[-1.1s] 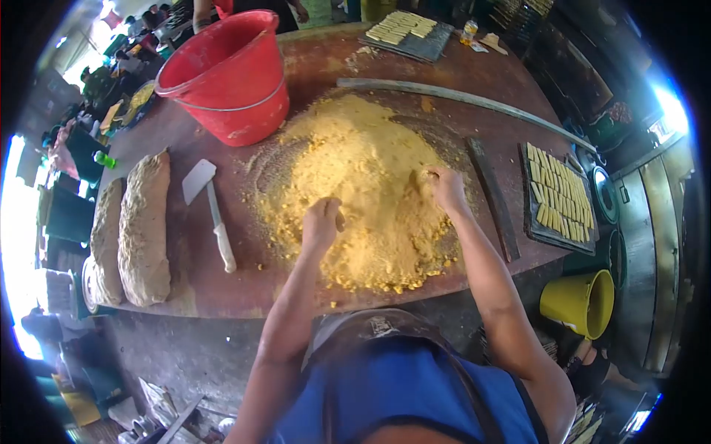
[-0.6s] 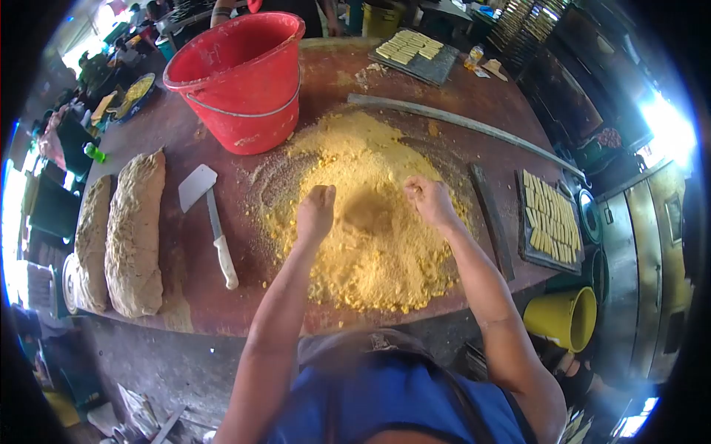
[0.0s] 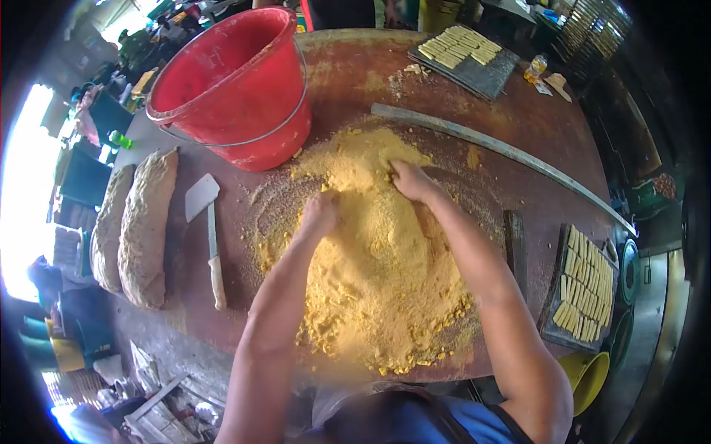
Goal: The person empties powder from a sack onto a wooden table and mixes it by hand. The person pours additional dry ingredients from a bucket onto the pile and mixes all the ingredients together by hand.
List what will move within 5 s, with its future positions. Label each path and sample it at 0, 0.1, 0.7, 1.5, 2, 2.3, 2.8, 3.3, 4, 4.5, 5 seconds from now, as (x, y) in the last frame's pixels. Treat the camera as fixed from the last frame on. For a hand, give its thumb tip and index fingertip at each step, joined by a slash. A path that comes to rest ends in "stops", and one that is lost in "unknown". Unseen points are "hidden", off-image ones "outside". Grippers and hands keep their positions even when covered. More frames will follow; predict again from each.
pile of yellow flour mixture: (372, 253) (372, 250) (361, 248) (369, 287) (355, 305) (371, 296) (384, 299) (367, 302) (361, 289) (387, 288) (382, 268)
left hand: (334, 201)/(337, 195) (335, 199)/(339, 194) (295, 254)/(304, 251) (323, 235)/(328, 249) (339, 299)/(342, 279) (345, 274)/(348, 268) (358, 260)/(356, 257) (350, 264)/(354, 253) (315, 313)/(308, 289) (331, 268)/(312, 246) (345, 223)/(357, 225)
right hand: (389, 175)/(387, 168) (389, 186)/(387, 183) (343, 135)/(339, 127) (421, 239)/(412, 229) (396, 279)/(395, 264) (404, 272)/(400, 255) (385, 258)/(386, 252) (393, 264)/(403, 260) (368, 373)/(423, 337) (434, 261)/(441, 230) (437, 215)/(449, 212)

